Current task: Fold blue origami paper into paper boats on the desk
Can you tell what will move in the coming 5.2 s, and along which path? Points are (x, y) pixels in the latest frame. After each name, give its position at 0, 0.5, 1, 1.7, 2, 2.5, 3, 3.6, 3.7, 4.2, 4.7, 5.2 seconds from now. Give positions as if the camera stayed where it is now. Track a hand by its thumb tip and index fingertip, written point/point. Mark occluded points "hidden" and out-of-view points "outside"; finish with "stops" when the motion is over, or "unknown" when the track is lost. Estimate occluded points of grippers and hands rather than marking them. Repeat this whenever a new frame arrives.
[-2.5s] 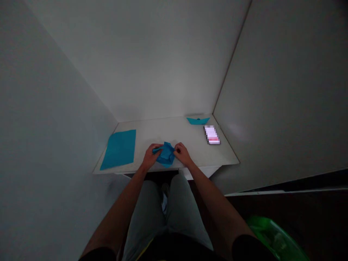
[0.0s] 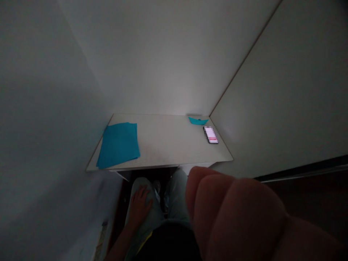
blue origami boat paper: (198, 121) (198, 121) (198, 121) (174, 131) (167, 139) (168, 142) (169, 144) (171, 151) (171, 152) (172, 148) (173, 143) (171, 138)

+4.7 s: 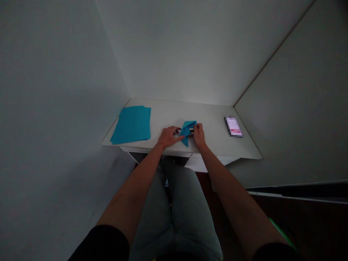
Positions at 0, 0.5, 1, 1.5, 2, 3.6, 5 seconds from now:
blue origami boat paper: (187, 132) (186, 126) (182, 126) (185, 127) (187, 128) (181, 131) (180, 130)
left hand: (182, 136)/(181, 130) (179, 134)/(178, 126) (168, 129)/(171, 123) (175, 132)/(176, 124) (177, 133)/(179, 128) (172, 129)/(176, 126) (179, 132)/(175, 123)
right hand: (194, 124)/(194, 127) (191, 124)/(193, 128) (192, 127)/(193, 133) (190, 125)/(192, 130) (191, 126)/(190, 133) unknown

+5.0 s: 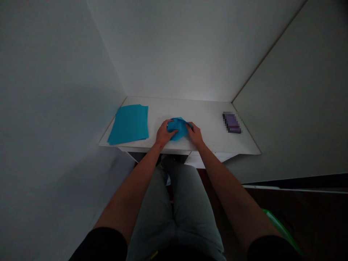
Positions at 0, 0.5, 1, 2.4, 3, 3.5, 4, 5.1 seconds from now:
left hand: (177, 130)/(173, 121) (171, 126)/(168, 121) (174, 125)/(174, 127) (167, 120)/(167, 126) (172, 122)/(169, 126) (171, 124)/(170, 121) (171, 129)/(174, 126) (176, 129)/(176, 125)
right hand: (186, 124)/(183, 126) (185, 125)/(184, 128) (187, 124)/(185, 122) (180, 131)/(180, 127) (188, 124)/(190, 130) (181, 130)/(184, 133) (182, 128)/(183, 130) (189, 122)/(190, 126)

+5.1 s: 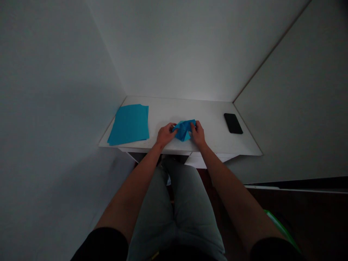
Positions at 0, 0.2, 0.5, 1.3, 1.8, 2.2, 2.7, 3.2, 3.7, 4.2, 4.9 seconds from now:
left hand: (177, 129)/(176, 125) (173, 125)/(174, 125) (170, 122)/(170, 122) (174, 127)/(173, 129) (170, 126)/(169, 125) (176, 132)/(175, 126) (184, 140)/(179, 131) (183, 140)/(180, 131) (181, 139)/(180, 135) (176, 131)/(177, 131) (166, 120)/(165, 123)
right hand: (190, 123)/(190, 126) (184, 127)/(187, 128) (184, 127)/(185, 132) (182, 130)/(184, 132) (185, 130)/(185, 132) (184, 130)/(184, 127) (190, 123)/(191, 132) (191, 122)/(191, 131) (190, 122)/(190, 131) (191, 122)/(190, 129) (189, 126)/(188, 129)

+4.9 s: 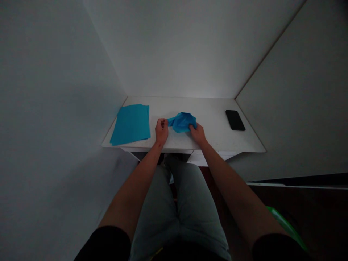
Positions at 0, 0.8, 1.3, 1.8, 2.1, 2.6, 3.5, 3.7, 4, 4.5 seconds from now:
blue origami boat paper: (183, 123) (180, 118) (182, 116) (182, 116) (183, 115) (176, 128) (165, 126) (149, 111) (131, 102) (131, 123)
left hand: (166, 119)/(166, 121) (155, 119)/(156, 121) (163, 120)/(161, 118) (157, 119)/(154, 117) (154, 121)/(155, 119) (150, 114)/(146, 113) (144, 112)/(143, 111) (121, 98)/(122, 99) (129, 110)/(133, 107) (142, 139)/(138, 130)
right hand: (190, 125)/(189, 127) (191, 124)/(193, 130) (193, 121)/(193, 124) (196, 119)/(193, 119) (201, 118)/(199, 118) (191, 122)/(189, 123) (190, 122)/(190, 125) stops

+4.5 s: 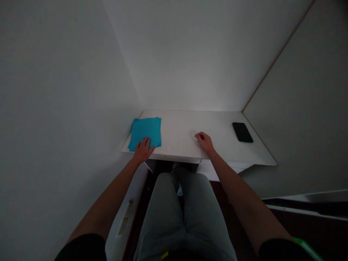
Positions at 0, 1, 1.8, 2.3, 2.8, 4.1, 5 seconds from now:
blue origami boat paper: (146, 133) (145, 134) (145, 135) (145, 135) (146, 134) (177, 139) (185, 142)
left hand: (154, 147)/(151, 139) (149, 144)/(146, 140) (148, 146)/(146, 141) (148, 146)/(146, 141) (148, 144)/(147, 141) (173, 121)/(172, 127) (159, 134)/(165, 134)
right hand: (195, 134)/(196, 138) (219, 131)/(220, 128) (242, 139)/(247, 137) (241, 139)/(246, 137) (251, 135)/(253, 135) (197, 153)/(194, 145) (198, 150)/(198, 141)

